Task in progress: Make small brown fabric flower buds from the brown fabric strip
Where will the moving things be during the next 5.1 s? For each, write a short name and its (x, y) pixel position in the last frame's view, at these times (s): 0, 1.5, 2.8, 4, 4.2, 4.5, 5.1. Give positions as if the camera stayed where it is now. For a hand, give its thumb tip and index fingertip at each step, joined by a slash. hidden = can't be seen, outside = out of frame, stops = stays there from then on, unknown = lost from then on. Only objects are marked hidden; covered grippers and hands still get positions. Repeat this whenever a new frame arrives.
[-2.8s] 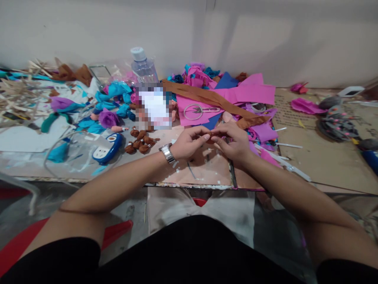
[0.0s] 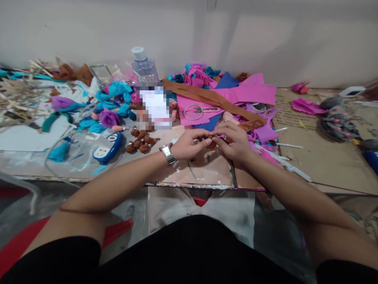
left hand: (215, 141)/(214, 142) (212, 135)/(211, 136) (211, 133)/(213, 135) (209, 131)/(210, 133) (210, 132)/(211, 135) (211, 133)/(212, 136) (213, 134)/(207, 137)

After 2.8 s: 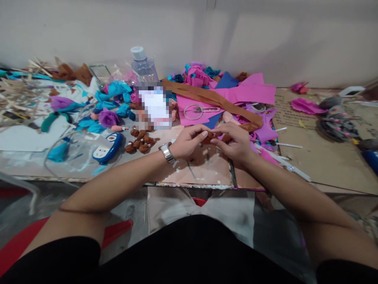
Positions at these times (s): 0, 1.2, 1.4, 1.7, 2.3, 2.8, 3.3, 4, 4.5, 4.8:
left hand: (211, 133)/(212, 135) (209, 131)/(210, 133) (210, 132)/(211, 135) (211, 133)/(212, 136) (213, 133)/(207, 137) (214, 136)/(211, 131) (213, 136)/(211, 134) (212, 135)/(211, 134) (214, 137)/(214, 137) (214, 138)/(209, 143)
right hand: (211, 143)/(210, 133) (213, 136)/(213, 137) (213, 137)/(214, 138) (213, 136)/(213, 132) (216, 135)/(214, 130) (213, 137)/(212, 134) (209, 140)/(211, 133) (212, 136)/(214, 137) stops

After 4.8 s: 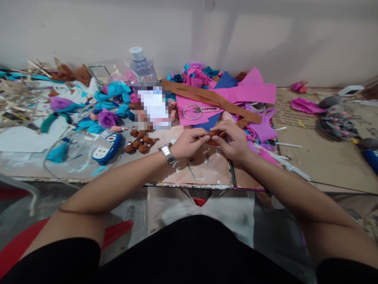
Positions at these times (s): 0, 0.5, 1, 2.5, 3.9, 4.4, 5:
left hand: (213, 138)/(209, 143) (213, 137)/(211, 135) (211, 135)/(211, 135) (209, 135)/(206, 138) (209, 144)/(208, 138) (213, 136)/(206, 138) (213, 140)/(210, 132)
right hand: (212, 138)/(210, 132) (208, 140)/(207, 133) (212, 138)/(208, 131) (207, 144)/(207, 135) (212, 139)/(214, 133) (219, 131)/(222, 126) (208, 141)/(210, 136)

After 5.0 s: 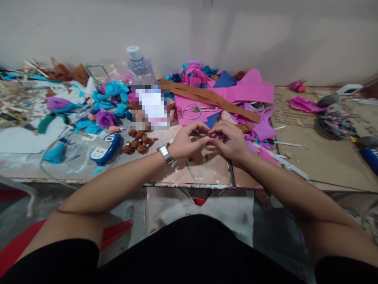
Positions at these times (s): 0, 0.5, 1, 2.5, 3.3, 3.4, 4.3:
right hand: (207, 141)/(209, 135) (209, 139)/(210, 133) (209, 138)/(212, 137) (208, 139)/(208, 135) (211, 137)/(213, 138) (211, 137)/(213, 139) (209, 139)/(205, 128)

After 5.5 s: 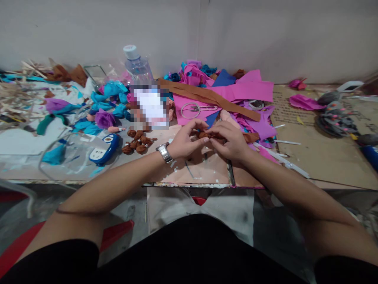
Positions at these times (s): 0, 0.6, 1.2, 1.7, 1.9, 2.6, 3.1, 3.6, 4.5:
left hand: (211, 140)/(206, 128) (208, 133)/(204, 125) (209, 135)/(205, 129) (210, 137)/(206, 131) (210, 137)/(207, 130) (208, 133)/(207, 128) (209, 135)/(210, 132) (209, 135)/(202, 131) (206, 128)/(200, 130)
right hand: (209, 139)/(205, 135) (209, 138)/(210, 134) (212, 135)/(213, 136) (210, 135)/(211, 133) (209, 136)/(207, 129) (209, 135)/(211, 133) (209, 137)/(209, 129) (213, 134)/(210, 127) (211, 138)/(210, 131)

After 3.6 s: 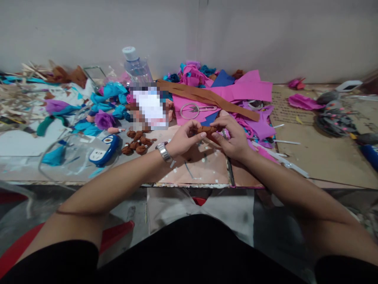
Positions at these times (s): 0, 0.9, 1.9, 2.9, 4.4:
left hand: (208, 135)/(201, 131) (205, 129)/(199, 130) (199, 133)/(197, 133) stops
right hand: (212, 135)/(209, 127) (210, 138)/(209, 131) (207, 141)/(206, 132) (205, 142)/(203, 135) (212, 132)/(210, 125)

